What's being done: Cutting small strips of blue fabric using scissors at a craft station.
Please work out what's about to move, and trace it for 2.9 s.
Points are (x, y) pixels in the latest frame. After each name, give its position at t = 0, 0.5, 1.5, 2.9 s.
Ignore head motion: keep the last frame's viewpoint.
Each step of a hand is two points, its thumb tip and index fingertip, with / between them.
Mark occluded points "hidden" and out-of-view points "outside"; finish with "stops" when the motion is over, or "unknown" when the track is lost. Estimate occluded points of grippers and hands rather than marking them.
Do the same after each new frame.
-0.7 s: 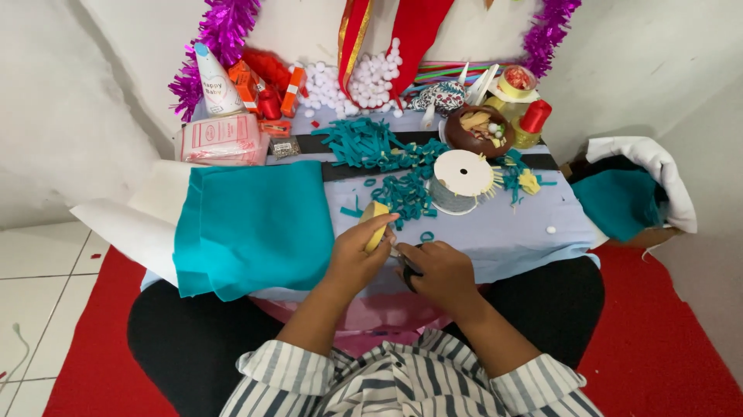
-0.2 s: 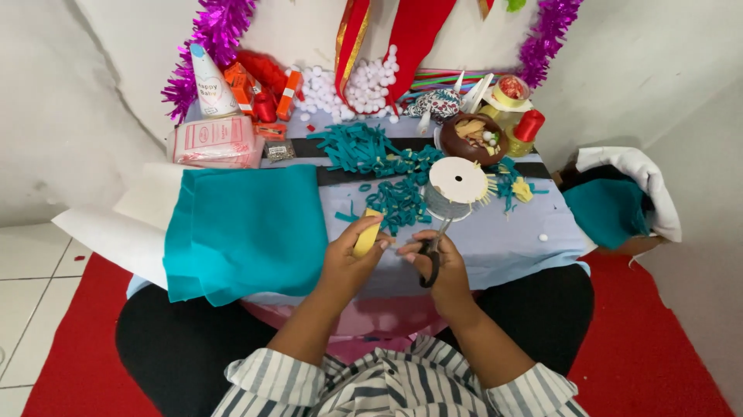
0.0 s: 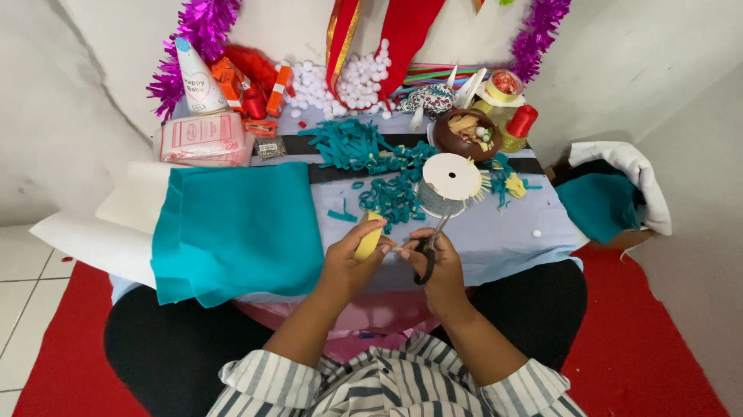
yellow tape roll: (369, 236) (371, 238) (354, 231) (413, 178)
black-handled scissors: (427, 249) (429, 248) (502, 221) (496, 230)
left hand: (384, 247)/(383, 223) (386, 250)/(387, 226) (367, 238)/(372, 223) (437, 208)/(461, 197)
right hand: (403, 248)/(412, 237) (404, 246)/(415, 239) (484, 215)/(499, 204) (482, 221)/(490, 215)

